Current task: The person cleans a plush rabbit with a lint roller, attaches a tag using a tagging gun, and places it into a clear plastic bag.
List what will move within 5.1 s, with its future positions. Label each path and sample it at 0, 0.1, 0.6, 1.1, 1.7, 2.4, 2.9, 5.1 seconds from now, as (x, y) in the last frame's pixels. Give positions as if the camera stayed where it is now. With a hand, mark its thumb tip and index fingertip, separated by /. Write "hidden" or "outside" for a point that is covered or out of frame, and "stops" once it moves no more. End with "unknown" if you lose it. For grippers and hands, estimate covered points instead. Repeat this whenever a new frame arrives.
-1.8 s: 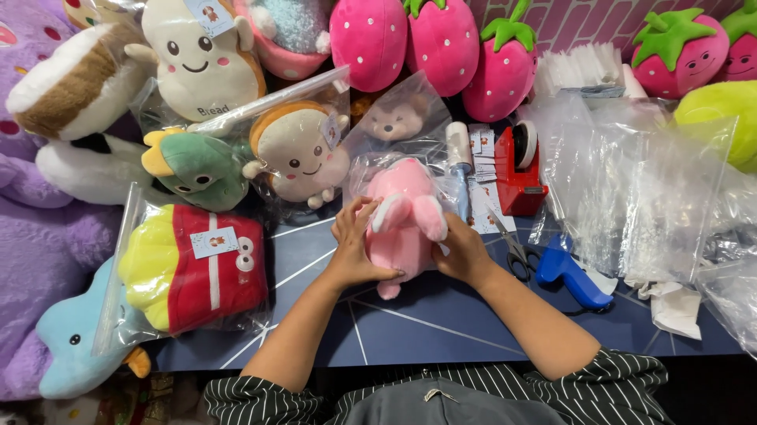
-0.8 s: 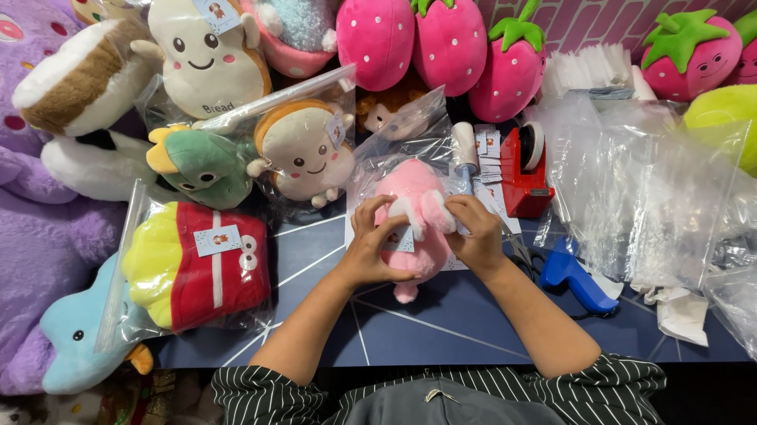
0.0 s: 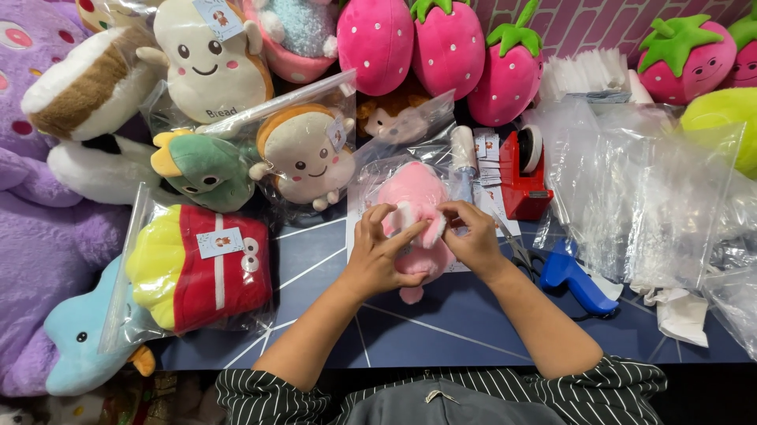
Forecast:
pink plush rabbit: (414, 224) (414, 225) (416, 222) (418, 218) (424, 205) (424, 195) (414, 193) (436, 234)
clear plastic bag: (409, 175) (409, 175) (413, 189) (416, 188) (424, 187) (424, 186) (416, 180) (428, 230)
left hand: (423, 276)/(426, 223) (423, 275)/(425, 224) (415, 280)/(386, 246) (394, 264)/(386, 232) (392, 238)/(381, 221) (392, 234)/(391, 230) (425, 270)/(424, 261) outside
right hand: (437, 220)/(436, 211) (442, 219)/(439, 211) (445, 237)/(453, 218) (422, 297)/(448, 197) (417, 267)/(458, 188) (431, 244)/(460, 197) (459, 231)/(472, 206) (468, 267)/(470, 208)

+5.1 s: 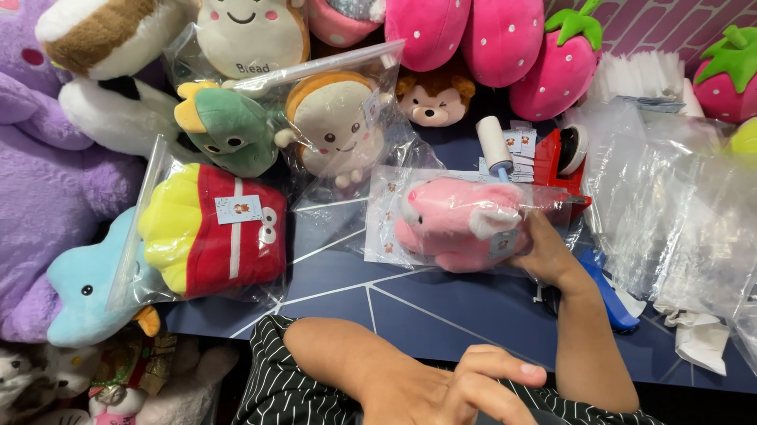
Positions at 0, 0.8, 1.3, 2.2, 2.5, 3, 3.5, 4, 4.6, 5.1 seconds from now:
pink plush rabbit: (464, 224) (438, 235) (434, 233) (416, 228) (415, 222) (411, 213) (411, 220) (422, 223) (431, 227) (436, 217)
clear plastic bag: (455, 220) (431, 235) (420, 228) (395, 219) (395, 216) (403, 210) (403, 212) (412, 215) (420, 222) (422, 213)
left hand: outside (455, 259)/(466, 201) (407, 255)/(425, 185) (392, 241)/(406, 178) (387, 232)/(399, 175) (372, 219)/(381, 169) (375, 231)/(390, 176) (396, 236)/(411, 177) (421, 239)/(421, 179) (425, 254)/(423, 174)
right hand: (493, 263)/(504, 202) (469, 255)/(477, 217) (474, 261)/(473, 213) (450, 254)/(459, 216) (503, 238)/(483, 239) (522, 238)/(516, 234) (489, 236)/(493, 217) (469, 279)/(459, 209) (465, 253)/(463, 207) (474, 252)/(479, 200)

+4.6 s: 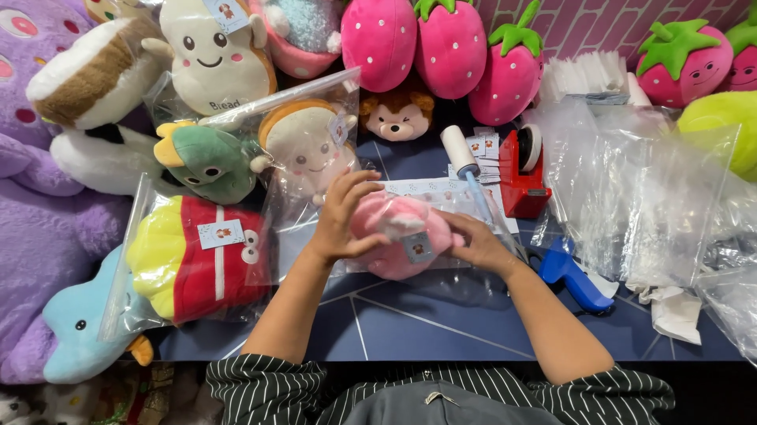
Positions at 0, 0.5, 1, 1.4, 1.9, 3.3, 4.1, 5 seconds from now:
pink plush rabbit: (401, 234) (406, 224) (412, 209) (414, 193) (417, 182) (409, 193) (408, 192) (387, 184)
clear plastic bag: (390, 230) (393, 222) (402, 210) (419, 195) (429, 185) (441, 211) (441, 218) (427, 212)
left hand: (388, 244)/(382, 189) (396, 258)/(386, 185) (349, 254)/(337, 261) (382, 234)/(364, 206) (435, 254)/(423, 215) (421, 254)/(402, 214) (406, 244)/(373, 186) (380, 227)/(346, 180)
right hand: (440, 255)/(433, 213) (449, 254)/(448, 205) (462, 242)/(457, 198) (437, 245)/(465, 198) (432, 241)/(455, 215) (430, 210)/(463, 194) (439, 213)/(450, 201) (426, 243)/(463, 200)

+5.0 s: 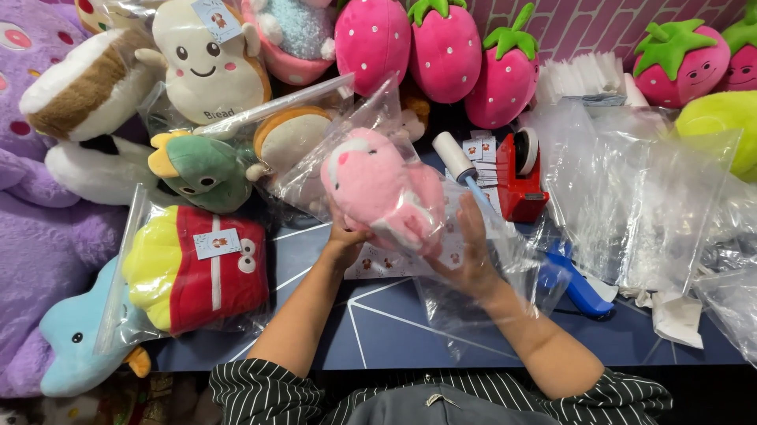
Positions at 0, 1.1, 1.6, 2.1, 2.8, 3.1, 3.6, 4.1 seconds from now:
pink plush rabbit: (383, 191) (397, 204) (393, 201) (397, 209) (401, 202) (407, 198) (406, 203) (415, 205)
clear plastic bag: (423, 218) (426, 243) (423, 242) (424, 248) (429, 250) (431, 251) (434, 254) (442, 263)
left hand: (377, 234)/(342, 187) (386, 243)/(365, 194) (384, 250)/(363, 194) (385, 243)/(379, 205) (394, 243)/(387, 211) (396, 237)/(355, 189) (405, 235)/(422, 209) (400, 251)/(425, 221)
right hand: (422, 251)/(459, 207) (426, 258)/(441, 218) (430, 275)/(434, 239) (402, 273)/(426, 211) (421, 257)/(436, 219) (422, 254)/(433, 226) (423, 275)/(436, 227) (575, 419)/(530, 390)

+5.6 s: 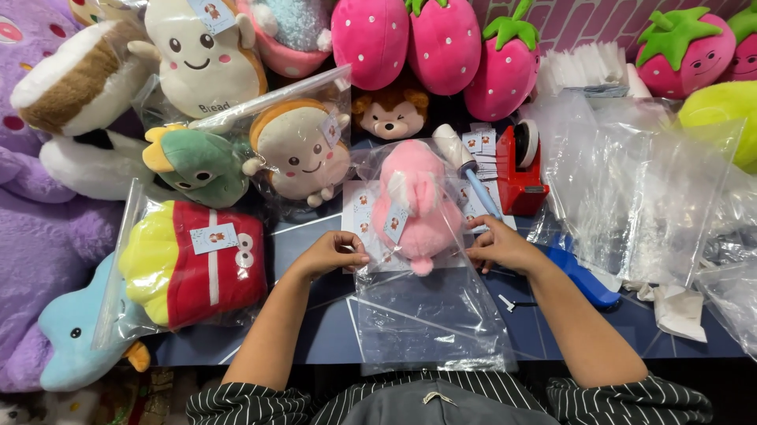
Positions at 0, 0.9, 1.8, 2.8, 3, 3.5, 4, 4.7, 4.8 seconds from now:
pink plush rabbit: (415, 205) (420, 208) (420, 209) (418, 209) (417, 208) (417, 209) (416, 193) (424, 271) (424, 273)
clear plastic bag: (423, 257) (430, 256) (425, 253) (426, 255) (424, 254) (424, 256) (436, 240) (424, 218) (424, 218)
left hand: (369, 261)/(362, 256) (358, 158)/(362, 157) (361, 266)/(353, 225) (362, 279)/(348, 230) (360, 290)/(350, 235) (346, 269)/(351, 265) (357, 216)/(346, 222) (348, 161)/(352, 146) (347, 151)/(356, 145)
right hand: (467, 254)/(468, 225) (476, 232)/(477, 206) (496, 253)/(491, 220) (501, 286)/(499, 225) (496, 287)/(495, 228) (510, 274)/(509, 265) (517, 208)/(516, 211) (508, 160)/(506, 157) (506, 153)/(505, 155)

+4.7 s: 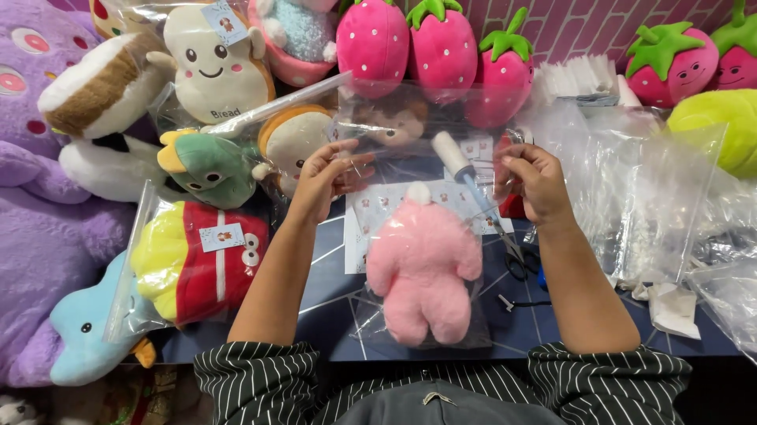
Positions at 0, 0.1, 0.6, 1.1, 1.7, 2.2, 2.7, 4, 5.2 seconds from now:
pink plush rabbit: (423, 267) (424, 269) (424, 263) (423, 262) (421, 248) (425, 252) stops
clear plastic bag: (423, 215) (424, 214) (422, 210) (422, 205) (426, 203) (430, 208) (428, 212) (423, 236) (425, 236)
left hand: (352, 159)/(355, 146) (350, 150)/(359, 145) (343, 127)/(351, 128) (330, 119)/(346, 121) (360, 159)/(367, 150) (361, 154)/(360, 134) (357, 149)/(354, 141) (336, 140)/(353, 143) (360, 154)/(358, 143)
right hand: (502, 160)/(501, 157) (501, 152)/(500, 154) (515, 129)/(513, 121) (531, 118)/(497, 95) (488, 156)/(467, 154) (497, 168)/(489, 151) (495, 152)/(485, 148) (514, 160)/(495, 162) (498, 155)/(499, 147)

